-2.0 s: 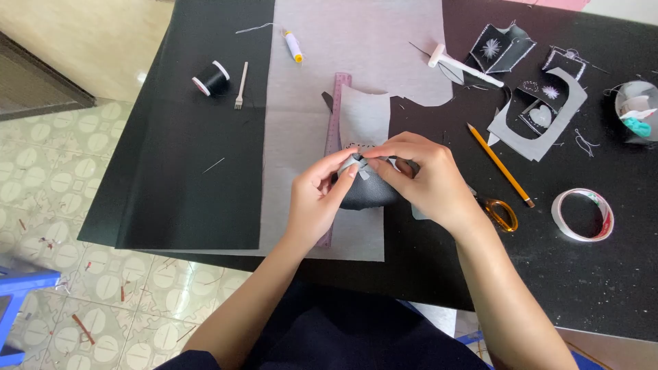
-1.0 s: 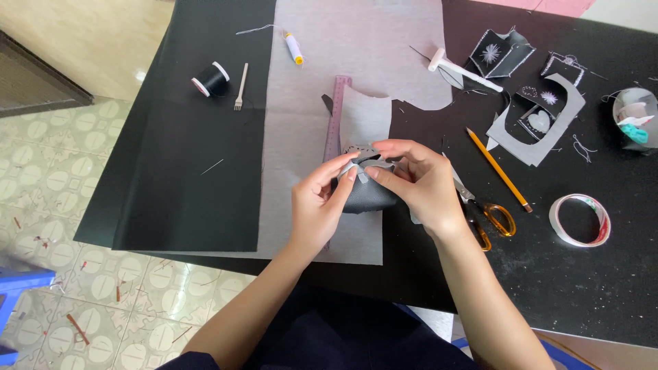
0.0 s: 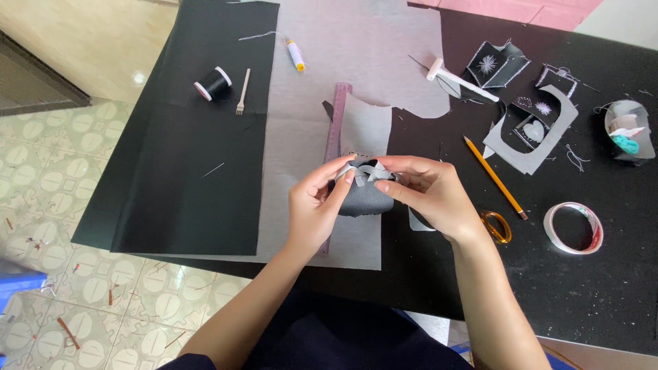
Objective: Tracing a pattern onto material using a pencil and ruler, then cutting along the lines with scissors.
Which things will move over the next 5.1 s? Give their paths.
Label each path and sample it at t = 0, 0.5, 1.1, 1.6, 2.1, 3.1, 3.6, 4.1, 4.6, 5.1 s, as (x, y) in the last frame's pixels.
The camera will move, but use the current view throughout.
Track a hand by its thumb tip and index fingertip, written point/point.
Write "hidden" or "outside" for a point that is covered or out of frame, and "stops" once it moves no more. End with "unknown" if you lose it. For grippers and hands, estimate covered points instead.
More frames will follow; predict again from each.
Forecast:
wavy fabric strip: (378, 172) (386, 164) (391, 168) (393, 173) (391, 176) (391, 176) (400, 177) (393, 166) (401, 177) (406, 176)
left hand: (352, 176)/(352, 157) (354, 174)/(354, 154) (362, 185)/(364, 163) (356, 181)/(358, 157) (355, 183)/(356, 157) (364, 187)/(365, 162) (360, 186)/(358, 158) (357, 182)/(358, 159) (360, 183)/(361, 162) (362, 182)/(359, 156)
right hand: (374, 186)/(373, 157) (379, 171)/(372, 159) (387, 173)/(383, 159) (388, 182)/(386, 155) (404, 180)/(390, 165) (375, 174)/(381, 168) (399, 172)/(397, 173) (386, 178)/(389, 178) (387, 183)/(382, 177) (379, 197)/(375, 178)

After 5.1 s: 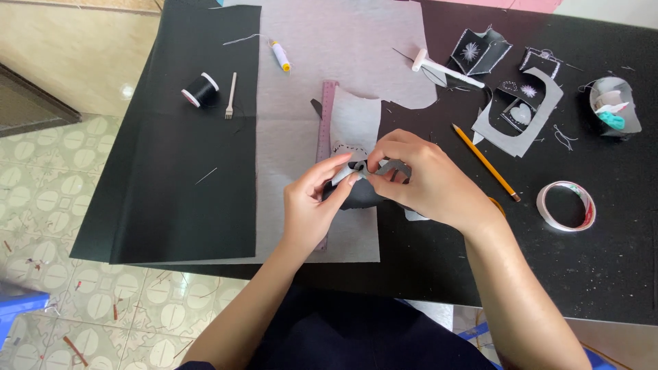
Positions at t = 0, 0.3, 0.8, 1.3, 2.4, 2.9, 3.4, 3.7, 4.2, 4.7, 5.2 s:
stitched grey and black fabric panel: (354, 159) (354, 159) (352, 163) (326, 161) (262, 184) (260, 178) stops
wavy fabric strip: (396, 168) (397, 169) (406, 184) (446, 115) (473, 111) (352, 193) (346, 195) (346, 195) (350, 178) (404, 176) (480, 192)
pink plastic ruler: (323, 154) (323, 154) (323, 154) (323, 154) (323, 154) (323, 154) (322, 159) (311, 151) (309, 146) (323, 148) (323, 148)
left hand: (352, 177)/(347, 151) (353, 176)/(348, 150) (348, 178)/(346, 153) (260, 167)/(252, 159) (246, 272)/(252, 260) (301, 230)/(306, 217) (341, 233)/(343, 203) (319, 219)/(324, 193) (325, 214)/(324, 188) (332, 218)/(332, 199) (366, 156)/(339, 123)
right hand: (370, 190)/(365, 172) (373, 184)/(367, 173) (398, 163)/(393, 152) (443, 124)/(451, 121) (588, 104)/(561, 99) (352, 135)/(352, 134) (383, 158)/(376, 141) (361, 190)/(361, 167) (355, 204)/(346, 188) (411, 179)/(408, 165) (490, 190)/(497, 176)

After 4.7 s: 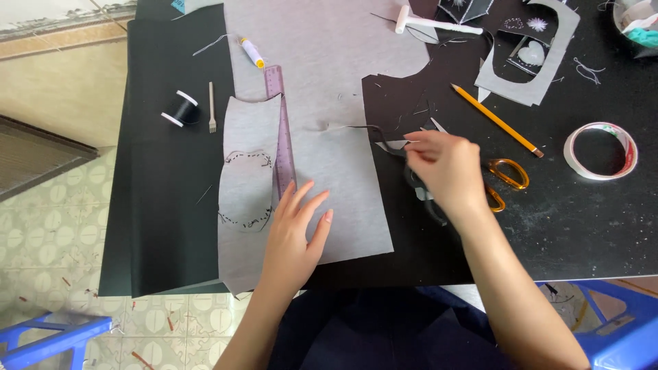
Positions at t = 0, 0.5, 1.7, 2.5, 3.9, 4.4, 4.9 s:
wavy fabric strip: (403, 154) (487, 159) (387, 145) (343, 168) (361, 168) stops
yellow pencil: (497, 120) (497, 120) (497, 120) (497, 120) (497, 120) (496, 118) (556, 111)
jagged grey fabric scrap: (392, 146) (392, 146) (392, 146) (392, 146) (455, 105) (448, 103) (448, 103)
left hand: (331, 216)/(328, 195) (359, 140)/(325, 110) (373, 98)/(375, 69) (345, 190)/(339, 163) (355, 150)/(350, 122) (369, 169)/(359, 128) (374, 233)/(365, 174)
right hand: (412, 155)/(406, 141) (498, 155)/(504, 137) (406, 158)/(405, 152) (346, 259)/(343, 232) (447, 154)/(438, 135) (518, 136)/(517, 125) (569, 133)/(567, 130)

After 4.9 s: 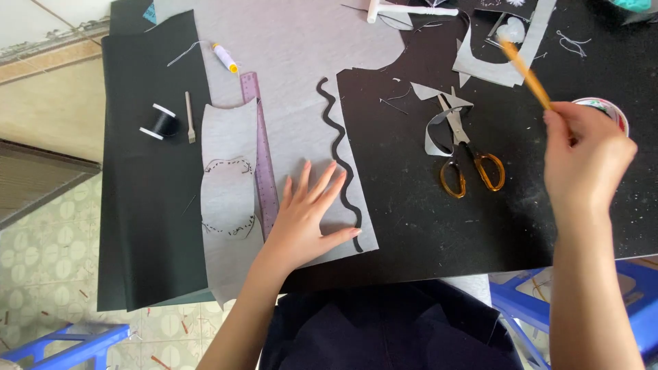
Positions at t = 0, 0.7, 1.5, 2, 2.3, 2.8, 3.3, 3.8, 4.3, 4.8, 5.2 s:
wavy fabric strip: (343, 164) (345, 166) (345, 167) (345, 167) (344, 166) (346, 167) (347, 168) (347, 165) (357, 162) (361, 158) (363, 160)
yellow pencil: (539, 90) (510, 159) (496, 171) (487, 174) (484, 174) (458, 186) (394, 216) (388, 218) (389, 221) (385, 223) (395, 226)
left hand: (357, 232)/(344, 173) (340, 160)/(325, 119) (340, 123)/(329, 96) (339, 121)/(325, 92) (332, 118)/(319, 92) (337, 101)/(315, 107) (336, 105)/(316, 112) (318, 112)/(327, 116) (328, 102)/(333, 91) (358, 102)/(361, 113) (359, 97)/(357, 101)
right hand: (554, 113)/(552, 110) (483, 194)/(480, 173) (472, 199)/(475, 186) (470, 195)/(469, 184) (469, 193)/(467, 184) (451, 233)/(436, 216) (365, 240)/(380, 251) (356, 245)/(375, 255) (371, 241)/(379, 258) (364, 247)/(375, 263) (371, 247)/(384, 269)

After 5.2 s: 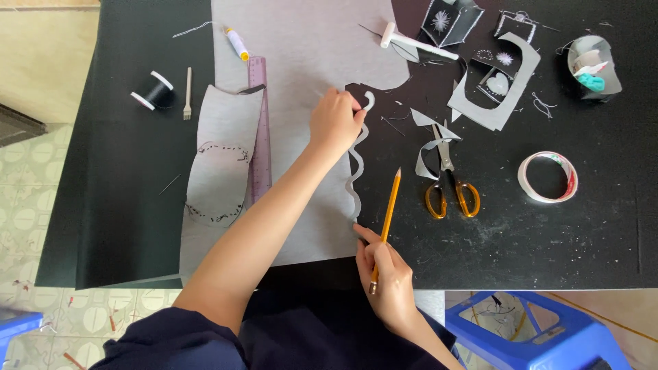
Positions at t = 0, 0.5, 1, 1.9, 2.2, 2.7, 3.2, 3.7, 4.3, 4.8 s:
wavy fabric strip: (360, 168) (339, 160) stops
yellow pencil: (387, 231) (371, 217) (356, 230) (390, 227) stops
left hand: (361, 110)/(358, 113) (336, 95)/(332, 103) (333, 96)/(320, 103) (324, 123)/(324, 125) stops
right hand: (360, 248)/(371, 270) (341, 242)/(361, 255) (332, 257)/(351, 264) (388, 242)/(389, 237) stops

